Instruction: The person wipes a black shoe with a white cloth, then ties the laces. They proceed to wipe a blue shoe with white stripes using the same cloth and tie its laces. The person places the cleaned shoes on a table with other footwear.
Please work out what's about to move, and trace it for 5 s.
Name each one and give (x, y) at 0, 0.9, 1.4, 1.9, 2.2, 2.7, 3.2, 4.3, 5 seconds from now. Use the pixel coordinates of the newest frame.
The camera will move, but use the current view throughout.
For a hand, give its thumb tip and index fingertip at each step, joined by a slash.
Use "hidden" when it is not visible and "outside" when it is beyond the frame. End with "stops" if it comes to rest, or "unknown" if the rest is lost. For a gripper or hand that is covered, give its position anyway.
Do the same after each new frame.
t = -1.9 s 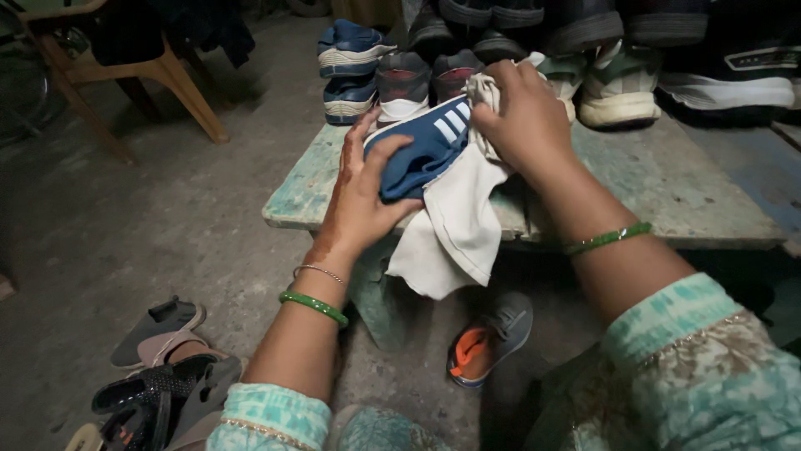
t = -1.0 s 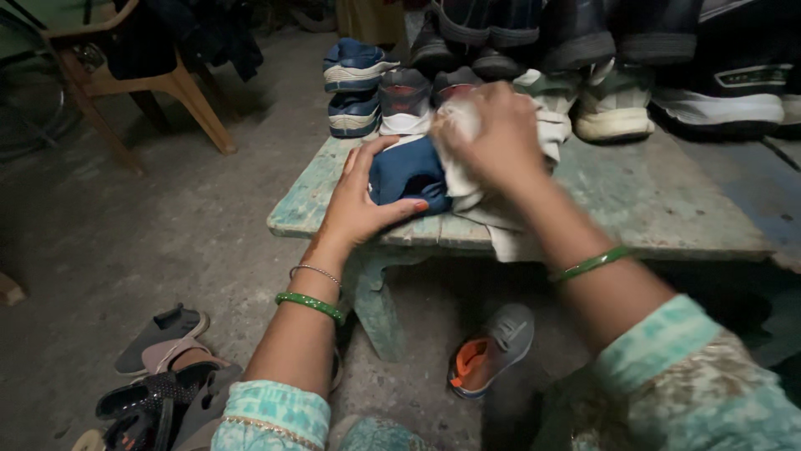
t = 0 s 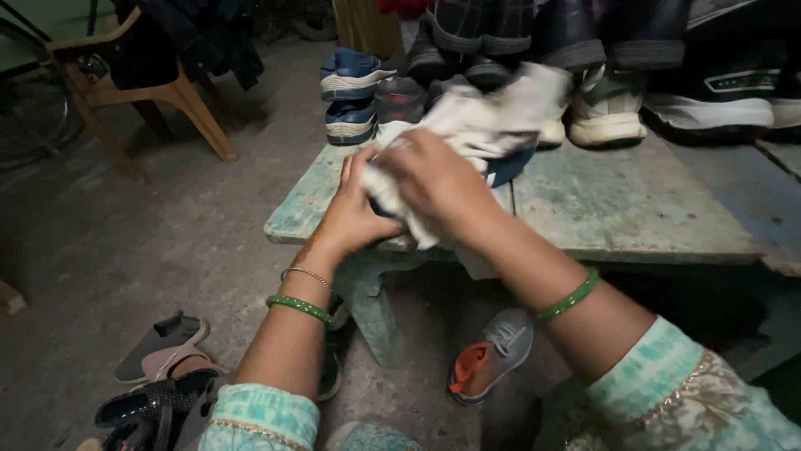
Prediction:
blue shoe with white stripes: (507, 167) (418, 173) (399, 171) (508, 172) (520, 158) (495, 181) (443, 183) (398, 184) (432, 174)
white cloth: (482, 125) (482, 212) (447, 249) (371, 249) (409, 260) (398, 266) (510, 241) (460, 229) (450, 235)
left hand: (412, 223)/(379, 143) (390, 178)/(367, 153) (406, 205)/(365, 154) (362, 168)/(371, 152) (399, 206)/(352, 139) (396, 208)/(373, 145) (408, 221)/(384, 157) stops
right hand: (404, 181)/(386, 156) (480, 135)/(490, 118) (425, 201)/(414, 160) (339, 166)/(343, 156) (419, 219)/(388, 205) (391, 231)/(361, 213) (508, 186)/(500, 179) (409, 136)/(419, 132) (504, 165)/(519, 155)

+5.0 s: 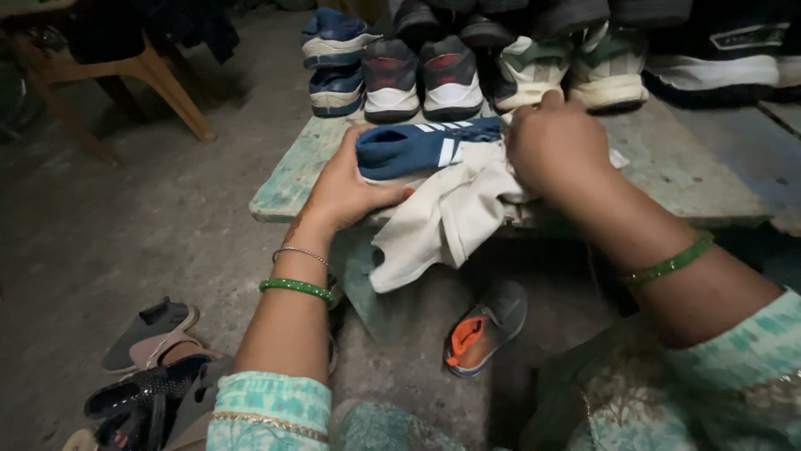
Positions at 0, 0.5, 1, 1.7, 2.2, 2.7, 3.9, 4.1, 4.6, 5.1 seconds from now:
blue shoe with white stripes: (432, 145) (426, 137) (416, 142) (413, 139) (440, 132) (381, 158) (415, 147) (456, 142) (418, 135) (422, 154)
white cloth: (451, 210) (512, 175) (485, 202) (472, 200) (472, 214) (442, 209) (461, 194) (404, 242) (479, 217) (478, 230)
left hand: (409, 193)/(379, 128) (399, 183)/(384, 119) (383, 178)/(386, 130) (383, 181)/(383, 131) (394, 183)/(372, 123) (405, 188)/(380, 134) (390, 167)/(372, 131) (363, 146)/(371, 125) (365, 140)/(361, 121) (416, 196)/(381, 122)
right hand: (506, 135)/(521, 124) (494, 40)/(511, 16) (460, 78)/(469, 74) (457, 81)/(466, 68) (502, 122)/(527, 105) (426, 139)/(434, 117) (474, 153)/(474, 117) (398, 208)/(375, 178) (486, 144)/(486, 110) (489, 132)/(490, 100)

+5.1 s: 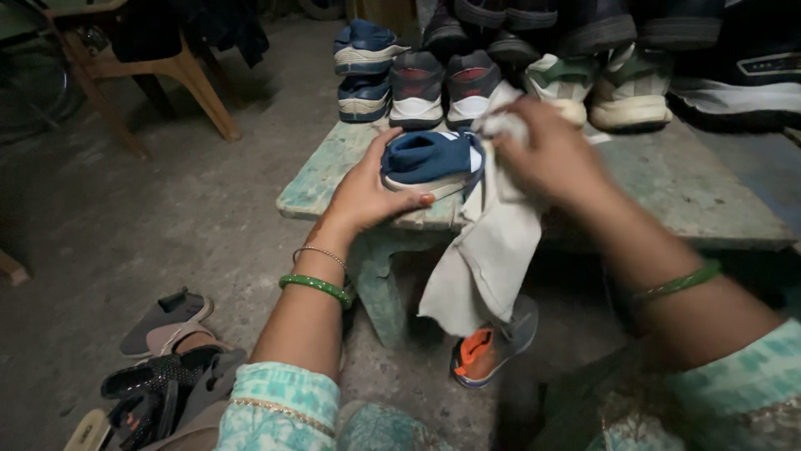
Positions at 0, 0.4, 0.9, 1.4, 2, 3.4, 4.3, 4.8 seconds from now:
blue shoe with white stripes: (438, 160) (432, 159) (412, 165) (453, 154) (426, 154) (393, 176) (327, 162) (316, 163)
white cloth: (491, 238) (472, 215) (461, 222) (480, 221) (497, 221) (480, 212) (430, 212) (413, 199)
left hand: (431, 202)/(399, 128) (429, 206)/(407, 136) (427, 202)/(403, 137) (429, 202)/(402, 135) (416, 192)/(380, 136) (419, 156)/(406, 154) (416, 141)/(407, 154) (409, 142)/(401, 159)
right hand: (507, 141)/(509, 111) (485, 133)/(480, 111) (411, 131)/(397, 115) (523, 121)/(530, 112) (490, 132)/(491, 113) (501, 120)/(502, 104) (458, 121)/(454, 106) (437, 146)/(437, 106)

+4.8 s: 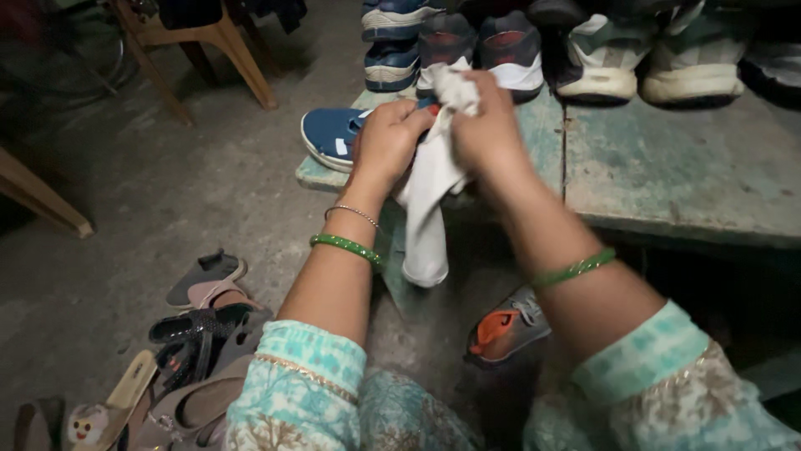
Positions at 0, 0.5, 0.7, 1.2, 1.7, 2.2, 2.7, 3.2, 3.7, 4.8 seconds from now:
blue shoe with white stripes: (335, 135) (333, 137) (337, 140) (394, 150) (380, 174) (389, 164) (408, 164) (407, 163) (397, 145) (405, 169)
white cloth: (433, 175) (426, 171) (447, 182) (421, 194) (421, 203) (431, 207) (452, 184) (463, 178) (416, 192) (459, 198)
left hand: (430, 115)/(422, 133) (428, 115)/(425, 117) (431, 116)/(423, 137) (398, 123)/(378, 99) (387, 126)/(377, 123) (375, 133)/(375, 128) (372, 134)/(368, 120) (366, 135)/(367, 118) (362, 135)/(359, 117) (364, 138)/(358, 106)
right hand: (461, 120)/(462, 76) (454, 162)/(456, 101) (479, 116)/(474, 84) (449, 150)/(465, 110) (409, 92)/(413, 80) (419, 107)/(410, 99) (438, 122)/(428, 119) (411, 96)/(415, 88) (433, 161)/(436, 123) (391, 112)/(374, 90)

